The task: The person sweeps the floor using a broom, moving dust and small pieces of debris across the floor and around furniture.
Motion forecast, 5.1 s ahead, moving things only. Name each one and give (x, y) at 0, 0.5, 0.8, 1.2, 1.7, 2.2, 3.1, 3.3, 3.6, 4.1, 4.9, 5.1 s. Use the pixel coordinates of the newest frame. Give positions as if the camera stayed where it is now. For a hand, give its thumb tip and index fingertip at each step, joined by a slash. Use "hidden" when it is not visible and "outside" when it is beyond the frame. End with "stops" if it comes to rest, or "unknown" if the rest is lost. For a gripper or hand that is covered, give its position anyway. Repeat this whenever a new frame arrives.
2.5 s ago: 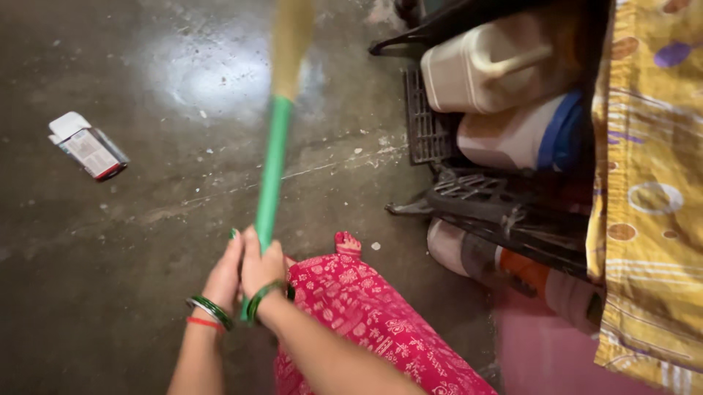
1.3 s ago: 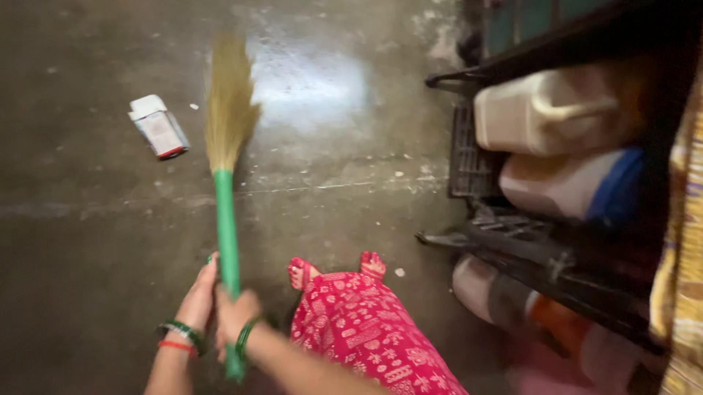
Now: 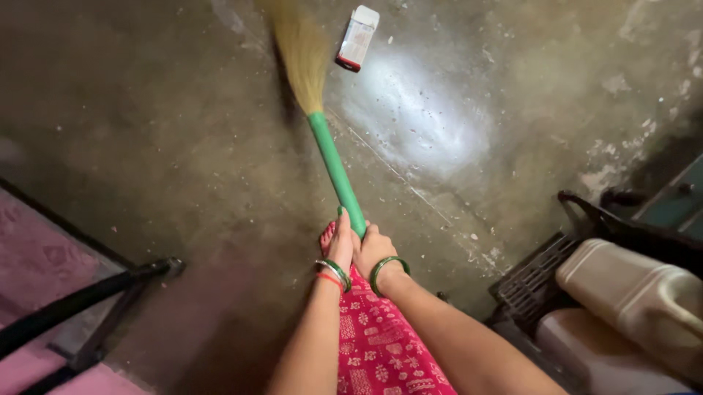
grass broom with green handle: (316, 118) (191, 235) (180, 141) (121, 244) (107, 237) (98, 153) (152, 122) (169, 125) (285, 38) (208, 79) outside outside
left hand: (341, 214)/(355, 227) (267, 261)/(295, 259) (239, 225)/(265, 220) (192, 245)/(214, 246) (159, 243)/(188, 233) (169, 215)/(200, 205) (209, 187)/(248, 198) (212, 198)/(236, 207) (247, 158)/(269, 167) (252, 150)/(278, 161) (228, 48)/(258, 68) (210, 72)/(244, 93)
right hand: (348, 235)/(366, 235) (282, 281)/(293, 259) (253, 230)/(278, 227) (202, 226)/(216, 214) (139, 242)/(157, 233) (183, 192)/(206, 188) (233, 207)/(260, 204) (237, 202)/(262, 201) (312, 151)/(333, 160) (289, 174)/(316, 175) (292, 51)/(310, 79) (228, 68)/(259, 87)

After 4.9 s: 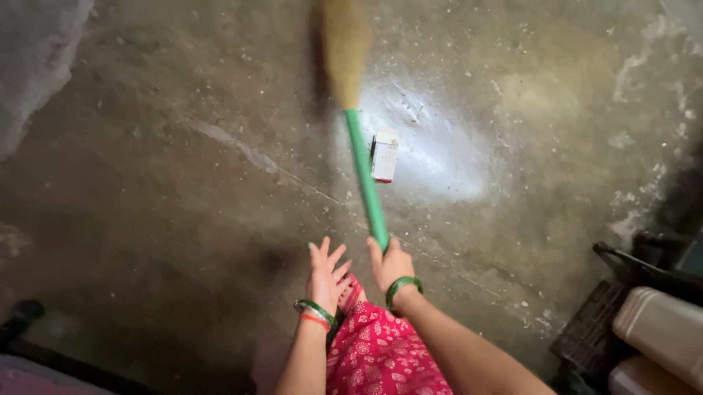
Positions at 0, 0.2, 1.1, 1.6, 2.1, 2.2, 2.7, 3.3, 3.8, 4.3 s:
grass broom with green handle: (351, 116) (235, 181) (370, 199) (564, 170) (550, 210) (545, 208) (539, 149) (497, 208) (408, 279) (459, 147)
left hand: (310, 246)/(326, 239) (288, 259)/(310, 255) (411, 265)/(430, 263) (581, 228)/(606, 251) (557, 265)/(570, 272) (559, 262)/(574, 273) (529, 235)/(526, 231) (531, 264)/(526, 268) (452, 306)/(477, 304) (451, 255)/(443, 253)
right hand: (369, 238)/(384, 249) (316, 268)/(338, 267) (447, 282)/(459, 278) (614, 251)/(613, 254) (608, 289)/(601, 283) (599, 286)/(597, 284) (586, 257)/(584, 256) (567, 292)/(572, 288) (509, 330)/(516, 310) (495, 260)/(507, 266)

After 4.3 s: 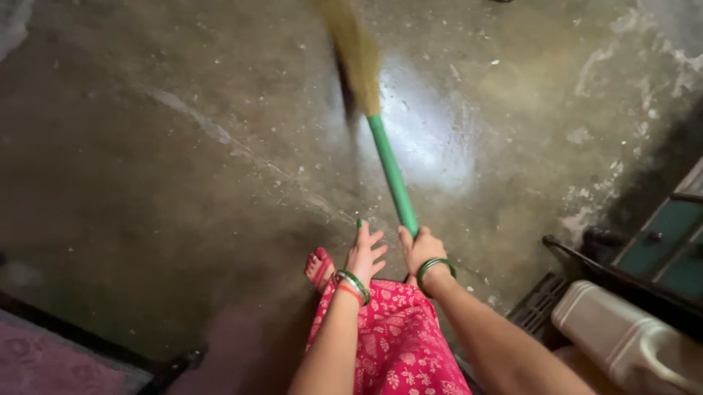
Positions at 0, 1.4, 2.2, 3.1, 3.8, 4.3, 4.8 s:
grass broom with green handle: (375, 122) (297, 38) outside outside (324, 120) outside outside
left hand: (358, 225)/(362, 226) (303, 132)/(317, 147) (378, 26)/(375, 62) outside outside/(256, 8) outside outside
right hand: (397, 232)/(415, 241) (343, 142)/(365, 153) (406, 51)/(414, 85) outside outside outside outside

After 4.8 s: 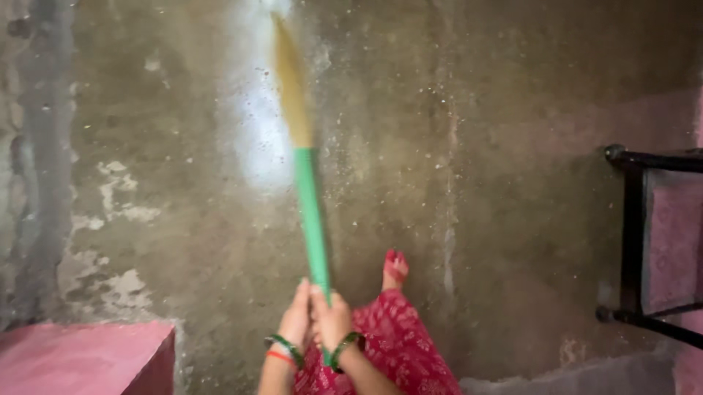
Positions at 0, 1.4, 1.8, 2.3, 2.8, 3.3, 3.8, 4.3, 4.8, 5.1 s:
grass broom with green handle: (303, 156) (467, 115) (377, 56) (506, 60) outside (558, 66) outside outside outside outside
left hand: (305, 284)/(323, 299) (431, 188)/(432, 199) (392, 155)/(412, 171) (447, 127)/(464, 142) (419, 102)/(432, 118) (501, 104)/(489, 120) (442, 69)/(458, 81) (431, 54)/(441, 71) (312, 37)/(335, 44) (319, 7)/(339, 21)
right hand: (317, 286)/(313, 302) (433, 185)/(422, 204) (406, 138)/(408, 169) (465, 126)/(456, 145) (428, 100)/(426, 119) (502, 112)/(485, 121) (471, 47)/(470, 64) (444, 39)/(441, 62) (323, 30)/(331, 45) outside/(330, 16)

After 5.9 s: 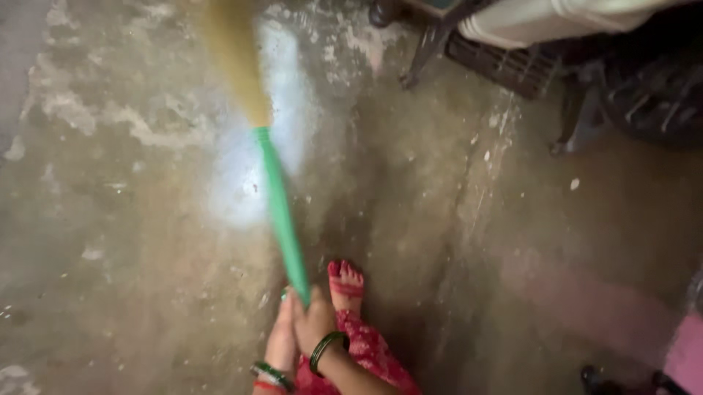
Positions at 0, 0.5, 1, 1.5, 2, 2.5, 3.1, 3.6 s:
grass broom with green handle: (263, 135) outside (92, 103) (7, 244) outside (42, 357) outside outside
left hand: (282, 295)/(307, 290) (264, 137)/(283, 134) (204, 262)/(237, 234) (207, 345)/(243, 310) outside/(125, 391) outside outside outside
right hand: (287, 291)/(299, 291) (278, 112)/(289, 139) (202, 228)/(237, 227) (174, 349)/(218, 328) outside outside outside outside

